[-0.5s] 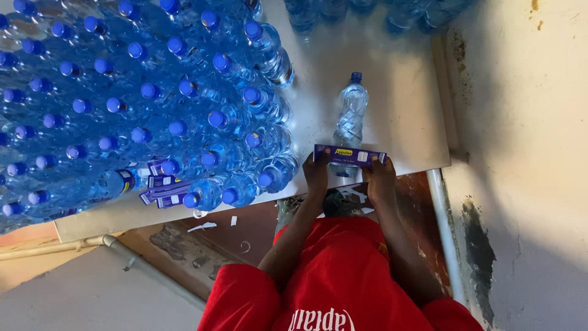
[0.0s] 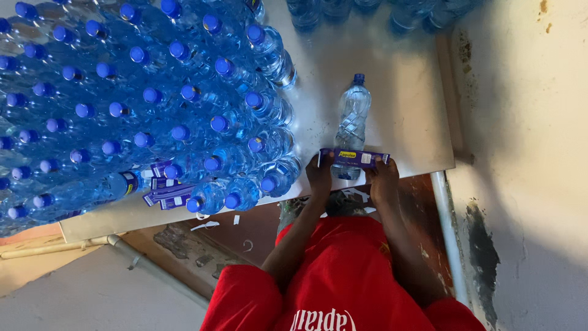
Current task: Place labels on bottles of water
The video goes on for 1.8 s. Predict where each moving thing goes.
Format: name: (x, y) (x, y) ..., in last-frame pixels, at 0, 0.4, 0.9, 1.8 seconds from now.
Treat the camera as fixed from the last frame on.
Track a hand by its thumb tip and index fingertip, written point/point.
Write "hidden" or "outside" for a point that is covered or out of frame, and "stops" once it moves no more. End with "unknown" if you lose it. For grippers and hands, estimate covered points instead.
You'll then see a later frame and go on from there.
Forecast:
clear water bottle with blue cap: (352, 127) (352, 127) (346, 133) (356, 140)
purple bottle label: (353, 158) (347, 156) (337, 162) (339, 171)
right hand: (377, 155)/(378, 154) (368, 151)/(369, 154) (358, 158)/(357, 157) (347, 126)/(367, 123)

